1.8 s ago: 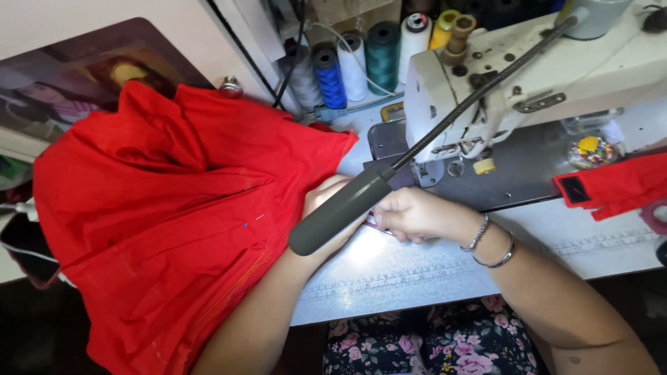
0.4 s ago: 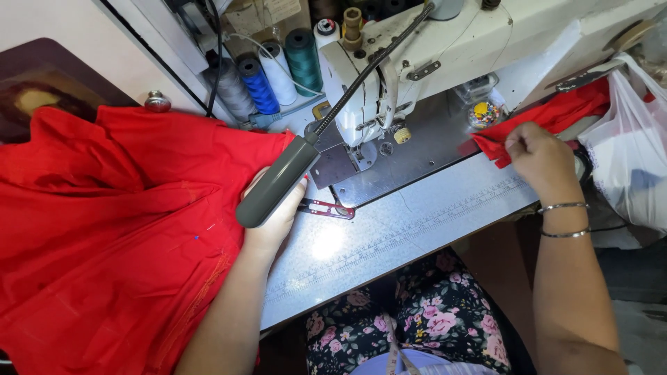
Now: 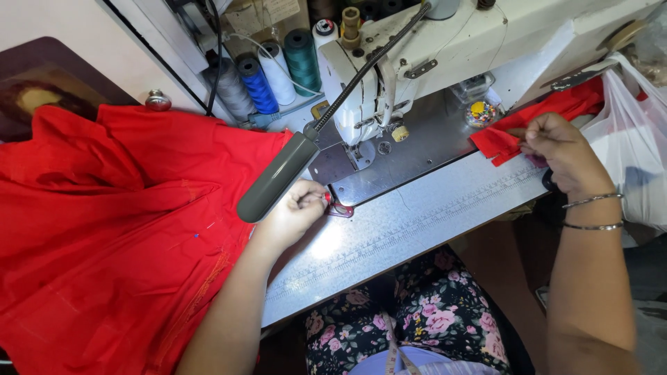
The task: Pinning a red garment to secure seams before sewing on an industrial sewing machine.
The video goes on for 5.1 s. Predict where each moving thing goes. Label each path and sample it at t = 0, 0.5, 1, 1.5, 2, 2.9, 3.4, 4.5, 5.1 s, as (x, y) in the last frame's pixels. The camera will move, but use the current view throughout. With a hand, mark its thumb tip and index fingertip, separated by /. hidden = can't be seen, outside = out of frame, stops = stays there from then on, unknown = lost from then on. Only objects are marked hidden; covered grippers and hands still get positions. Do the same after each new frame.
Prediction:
metal bobbin with red thread: (327, 197) (328, 246) (327, 242) (335, 240) (326, 238) stops
red and black thread snips: (340, 210) (340, 210) (340, 210) (340, 210) (340, 210) (340, 210) (340, 210) (300, 200) (417, 170)
red fabric strip with black patch: (540, 119) (534, 122) (537, 122) (537, 121) (537, 114) (526, 120) (529, 122) (524, 126) (530, 121)
left hand: (323, 202)/(325, 197) (316, 248)/(310, 249) (317, 249)/(329, 242) (359, 213)/(360, 204) (491, 191)/(486, 155) (483, 197)/(476, 159) (481, 197)/(475, 160) (475, 205)/(478, 176) (469, 211)/(484, 184)
right hand: (527, 133)/(534, 136) (532, 139)/(539, 140) (522, 146)/(524, 146) (523, 154)/(507, 143) (500, 151)/(498, 148) (497, 154)/(494, 155) (519, 147)/(515, 153) (326, 212)/(318, 213) (434, 184)/(416, 152)

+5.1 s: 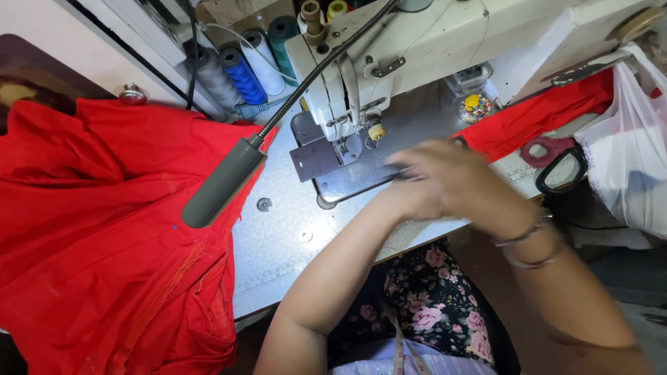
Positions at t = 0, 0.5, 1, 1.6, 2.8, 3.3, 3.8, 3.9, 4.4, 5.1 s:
metal bobbin with red thread: (305, 236) (305, 236) (305, 236) (305, 236) (305, 236) (305, 236) hidden hidden hidden (249, 182)
red and black thread snips: (396, 171) (474, 161) (467, 161) (471, 139) (491, 140) stops
red fabric strip with black patch: (537, 116) (536, 117) (536, 116) (539, 114) (504, 136) stops
left hand: (456, 212)/(474, 184) (460, 214)/(476, 186) (460, 214)/(474, 188) (449, 202)/(475, 178) (439, 177)/(456, 163) (440, 176)/(456, 162) (405, 213)/(403, 208) (347, 236)/(347, 224) (306, 240)/(309, 234) (251, 191)/(244, 174)
right hand: (410, 187)/(393, 153) (494, 154)/(485, 154) (491, 157)/(484, 162) (500, 148)/(479, 137) outside (642, 100)/(636, 85) (512, 188)/(503, 171) (474, 199)/(466, 183) (325, 242)/(320, 224) (274, 192)/(280, 208)

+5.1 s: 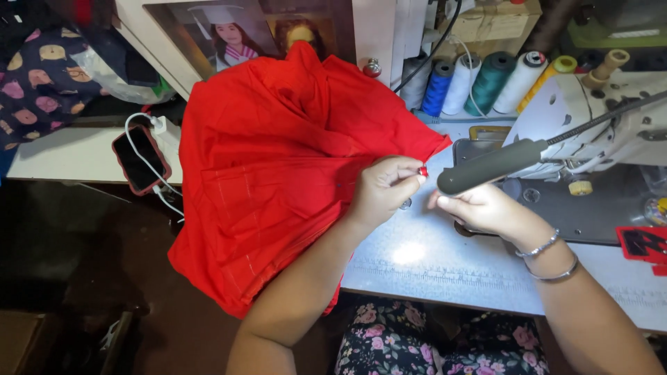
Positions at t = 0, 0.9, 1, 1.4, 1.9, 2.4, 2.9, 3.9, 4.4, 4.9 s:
metal bobbin with red thread: (423, 171) (438, 221) (432, 209) (410, 163) hidden hidden hidden (429, 188) hidden hidden
left hand: (420, 179)/(423, 162) (432, 220)/(440, 211) (422, 208)/(430, 201) (405, 167)/(403, 156) (426, 196)/(434, 189) (429, 196)/(437, 185) (429, 205)/(436, 197) (425, 195)/(431, 185) (429, 201)/(435, 192) (429, 202)/(437, 194)
right hand: (439, 190)/(435, 206) (437, 201)/(457, 229) (437, 204)/(454, 233) (453, 180)/(444, 185) (439, 204)/(432, 201) (428, 217)/(431, 230) (437, 190)/(440, 205) (426, 215)/(433, 235) (429, 208)/(426, 211) (436, 194)/(435, 203)

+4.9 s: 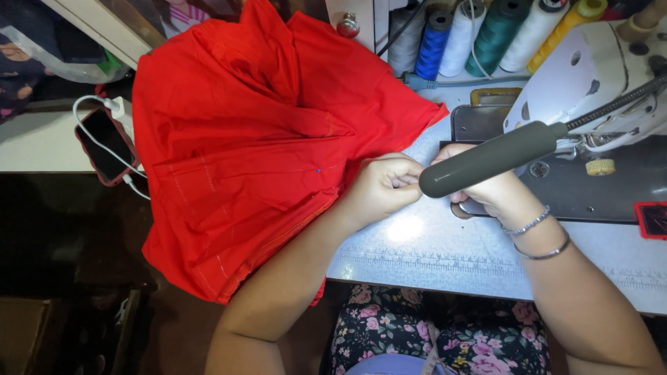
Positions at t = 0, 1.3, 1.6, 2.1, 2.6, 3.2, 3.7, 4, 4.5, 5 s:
right hand: (431, 173)/(430, 183) (427, 186)/(450, 200) (421, 207)/(431, 220) (429, 191)/(436, 206) (427, 211)/(428, 218) (423, 185)/(424, 193) (426, 180)/(426, 187) (425, 201)/(424, 208) (419, 198)/(423, 207) (423, 193)/(427, 204)

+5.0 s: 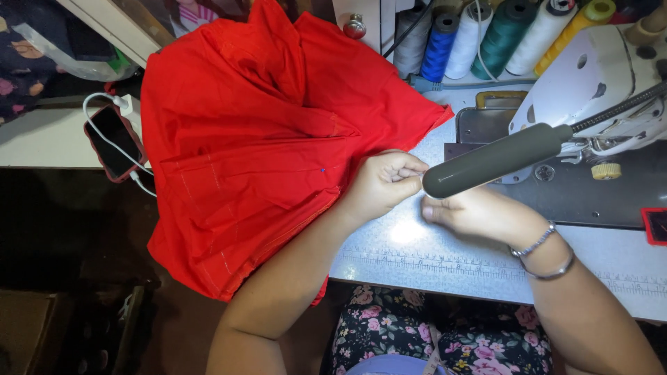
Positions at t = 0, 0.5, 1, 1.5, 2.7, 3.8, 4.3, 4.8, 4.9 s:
metal bobbin with red thread: hidden hidden hidden (443, 211) outside outside outside outside outside
left hand: (425, 182)/(431, 169) (426, 182)/(432, 172) (423, 192)/(431, 180) (440, 210)/(447, 197) outside outside outside outside outside
right hand: (426, 196)/(430, 206) (430, 195)/(437, 205) (432, 198)/(438, 210) (454, 193)/(457, 215) outside outside outside outside outside

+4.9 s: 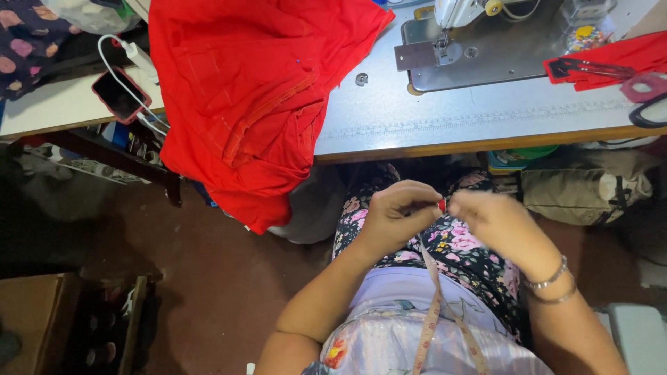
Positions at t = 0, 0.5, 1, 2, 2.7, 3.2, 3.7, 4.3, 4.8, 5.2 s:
metal bobbin with red thread: (442, 205) (448, 228) (444, 214) (448, 225) (440, 220) (445, 227) (444, 223) (445, 213) (446, 220) (425, 202)
left hand: (441, 211)/(442, 205) (443, 227)/(447, 221) (441, 220)/(443, 214) (442, 229)/(445, 221) (438, 225)/(439, 216) (441, 231)/(444, 220) (438, 224)/(444, 218) (440, 218)/(443, 210) (439, 222)/(444, 214) (425, 209)/(423, 198)
right hand: (456, 210)/(471, 223) (460, 208)/(470, 222) (450, 240)/(468, 252) (451, 212)/(457, 221) (449, 239)/(445, 236) (455, 211)/(460, 219) (456, 207)/(470, 222) (452, 240)/(446, 239) (447, 218)/(446, 219) (436, 247)/(434, 229)

